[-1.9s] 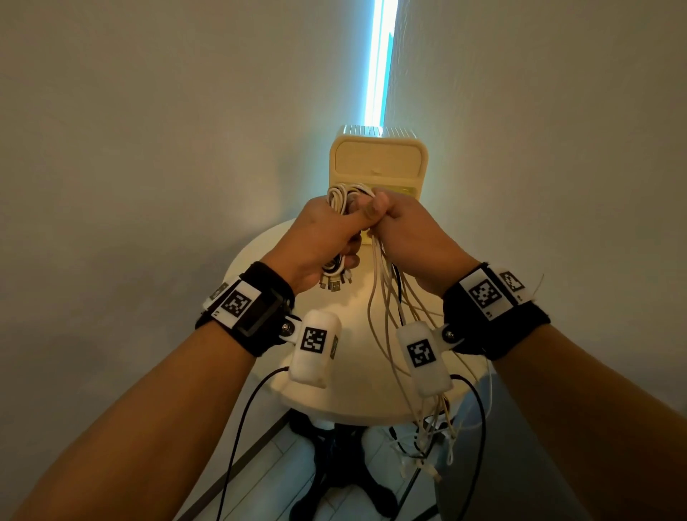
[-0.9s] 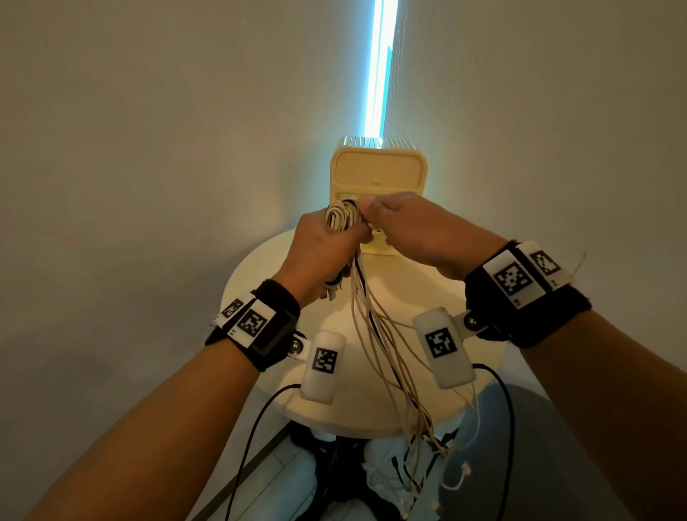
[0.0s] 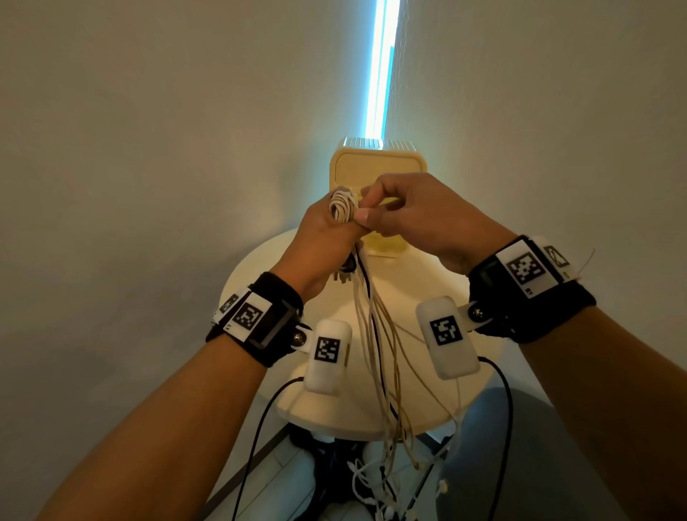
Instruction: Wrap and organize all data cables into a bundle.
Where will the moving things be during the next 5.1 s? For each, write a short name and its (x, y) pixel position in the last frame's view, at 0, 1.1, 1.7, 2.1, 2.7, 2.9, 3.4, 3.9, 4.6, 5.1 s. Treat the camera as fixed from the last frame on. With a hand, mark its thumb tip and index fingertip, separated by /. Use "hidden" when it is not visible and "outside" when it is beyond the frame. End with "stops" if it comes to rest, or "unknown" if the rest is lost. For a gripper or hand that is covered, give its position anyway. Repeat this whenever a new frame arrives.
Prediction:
bundle of white and black data cables: (347, 231) (356, 245) (330, 231) (330, 229) (329, 240) (326, 247) (347, 223) (345, 227) (322, 232) (341, 240)
left hand: (375, 217)/(376, 210) (374, 247)/(371, 259) (357, 186)/(354, 216) (351, 193)/(349, 205) (328, 165)/(332, 204) (331, 180)/(320, 211) (373, 193)/(369, 196) (358, 197)/(365, 221) (343, 208)/(335, 227) (369, 207)/(351, 239)
right hand: (359, 217)/(365, 216) (343, 141)/(378, 185) (317, 229)/(306, 241) (314, 271)/(322, 268) (314, 275)/(321, 271) (314, 273)/(324, 275) (331, 259)/(336, 242) (327, 272)/(337, 269) (372, 297)/(366, 309) (368, 254)/(371, 255)

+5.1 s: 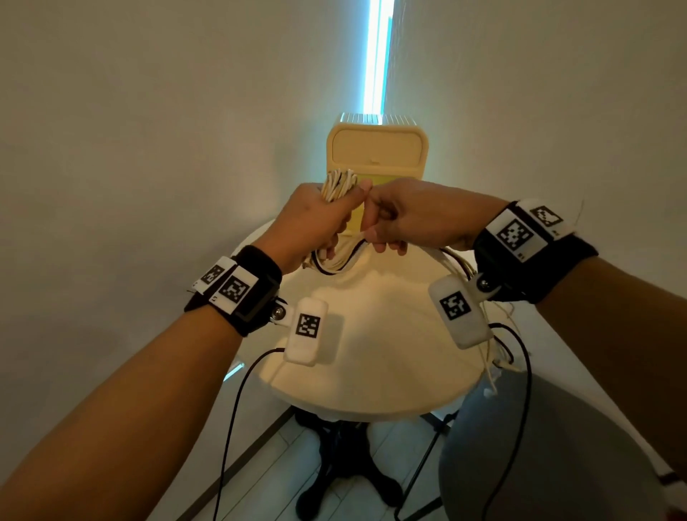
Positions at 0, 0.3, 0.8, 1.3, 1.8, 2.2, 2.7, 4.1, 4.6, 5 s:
bundle of white and black data cables: (338, 218) (341, 225) (342, 218) (324, 205) (345, 202) (338, 197) (345, 198) (339, 208) (333, 193) (340, 196)
left hand: (367, 183)/(348, 216) (378, 201)/(367, 226) (375, 219)/(376, 213) (364, 179)/(357, 192) (386, 190)/(376, 196) (379, 193)/(373, 194) (373, 191)/(380, 178) (363, 220)/(354, 216) (367, 158)/(362, 194) (365, 161)/(379, 186)
right hand: (366, 232)/(369, 233) (374, 223)/(366, 220) (353, 192)/(373, 174) (376, 174)/(384, 178) (375, 179)/(373, 181) (357, 164)/(350, 170) (354, 164)/(361, 169) (330, 99)/(329, 160) (327, 206)/(318, 192) (318, 252)/(340, 262)

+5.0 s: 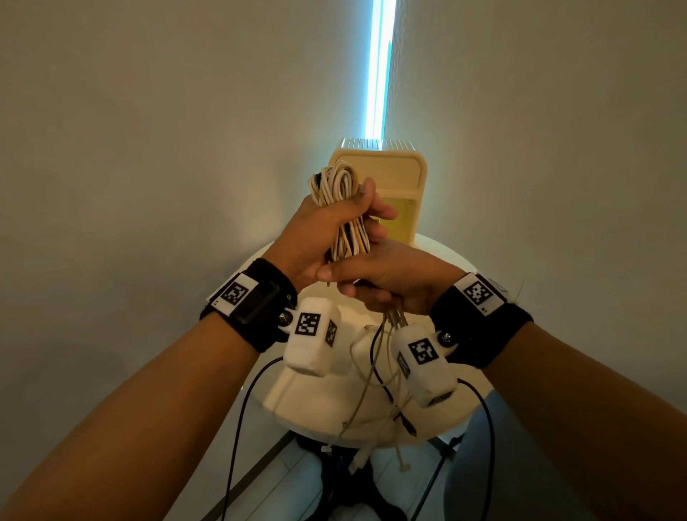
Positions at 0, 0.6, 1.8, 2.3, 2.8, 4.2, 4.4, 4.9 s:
bundle of white and black data cables: (346, 220) (347, 216) (319, 239) (318, 245) (308, 241) (321, 238) (315, 235) (314, 241)
left hand: (370, 186)/(384, 211) (381, 187)/(359, 208) (352, 193)/(348, 233) (360, 230)/(354, 250) (346, 232)/(338, 240) (341, 240)/(344, 232) (342, 224)/(342, 224) (337, 240)/(341, 236)
right hand: (323, 275)/(346, 285) (325, 275)/(337, 268) (341, 261)/(349, 261) (337, 248)/(353, 220) (352, 232)/(353, 223) (325, 212)/(323, 208) (315, 215)/(320, 209) (310, 184)/(320, 218)

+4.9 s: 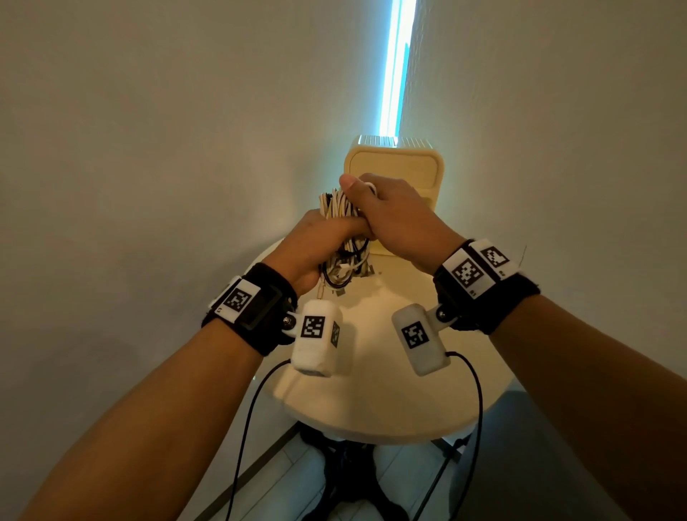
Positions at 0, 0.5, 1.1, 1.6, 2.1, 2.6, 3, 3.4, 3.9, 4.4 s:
bundle of white and black data cables: (345, 234) (332, 223) (338, 227) (345, 233) (342, 235) (371, 257) (380, 266) (380, 255) (375, 252) (366, 256)
left hand: (368, 234)/(370, 230) (362, 209)/(369, 216) (365, 219)/(371, 216) (371, 220)/(379, 222) (373, 207)/(356, 225) (408, 262)/(408, 246) (417, 276)/(419, 265) (404, 280)/(400, 259) (395, 272)/(392, 248) (395, 235)/(391, 242)
right hand: (344, 175)/(352, 210) (346, 234)/(339, 229) (349, 238)/(345, 278) (341, 247)/(344, 281) (349, 269)/(353, 280) (367, 154)/(343, 200) (351, 168)/(351, 211) (367, 165)/(380, 199) (359, 163)/(368, 195) (363, 181)/(383, 185)

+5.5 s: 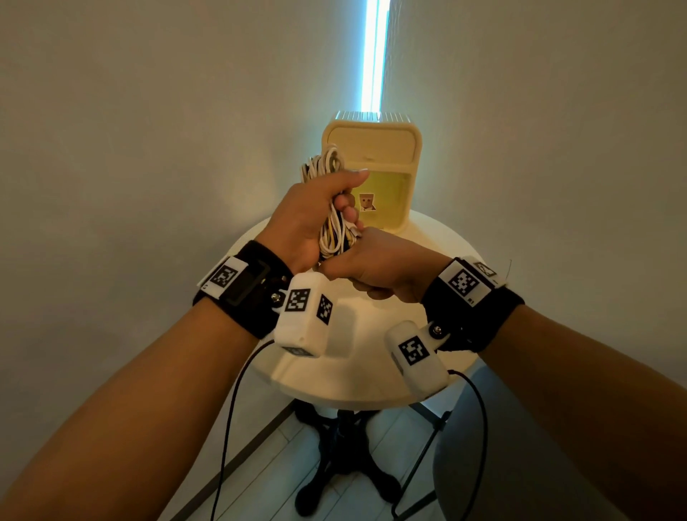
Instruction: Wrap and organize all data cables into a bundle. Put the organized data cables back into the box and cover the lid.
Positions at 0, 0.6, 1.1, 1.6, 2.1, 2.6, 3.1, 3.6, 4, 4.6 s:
bundle of white and black data cables: (333, 209) (339, 234) (356, 240) (338, 226) (298, 165) (302, 180) (291, 104) (347, 104) (348, 106) (340, 89)
cream storage box with yellow-green front: (370, 173) (370, 173) (370, 173) (370, 173) (370, 167) (374, 174) (377, 204) stops
cream box drawer: (372, 145) (372, 145) (372, 145) (372, 145) (371, 142) (376, 148) (380, 155) (379, 167) (380, 179) (389, 197)
left hand: (366, 178)/(349, 191) (374, 222)/(365, 223) (387, 259)/(373, 244) (374, 207)/(360, 207) (319, 136)/(316, 149) (324, 147)/(324, 162) (331, 86)/(316, 93) (376, 124)/(350, 120) (374, 127)/(347, 123) (377, 101)/(352, 102)
right hand: (324, 280)/(345, 267) (360, 128)/(335, 158) (336, 148)/(358, 175) (401, 126)/(381, 154) (419, 121)/(409, 131) (432, 125)/(414, 138) (450, 163)/(446, 163) (379, 167)/(374, 178) (383, 183)/(375, 186) (450, 119)/(448, 137)

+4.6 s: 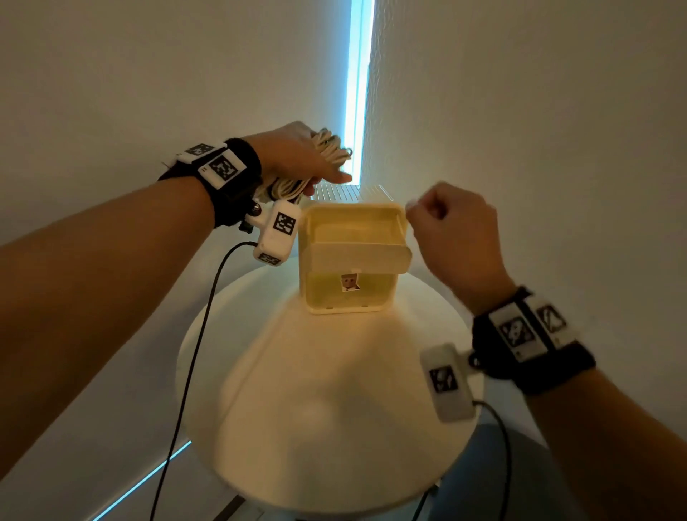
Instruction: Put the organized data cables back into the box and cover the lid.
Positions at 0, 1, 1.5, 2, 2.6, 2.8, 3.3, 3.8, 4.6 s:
bundle of white and black data cables: (309, 165) (426, 158) (434, 175) (434, 183) (435, 198) (438, 198) (418, 206) stops
cream storage box with yellow-green front: (351, 250) (351, 250) (351, 250) (351, 250) (351, 250) (351, 250) (401, 235) stops
cream box drawer: (357, 247) (357, 247) (357, 247) (357, 247) (357, 247) (357, 247) (361, 245) (363, 245) (371, 242)
left hand: (346, 177)/(322, 177) (468, 151)/(448, 151) (451, 187)/(444, 162) (457, 197)/(433, 181) (464, 228)/(418, 185) (461, 228)/(413, 186) (425, 266)/(418, 178) (427, 259)/(425, 174) (429, 250)/(413, 164)
right hand: (416, 204)/(414, 220) (455, 189)/(435, 188) (448, 194)/(451, 199) (436, 224)/(428, 191) (462, 227)/(433, 190) (461, 227)/(432, 188) (427, 229)/(425, 187) (438, 205)/(428, 186) (417, 200)/(427, 186)

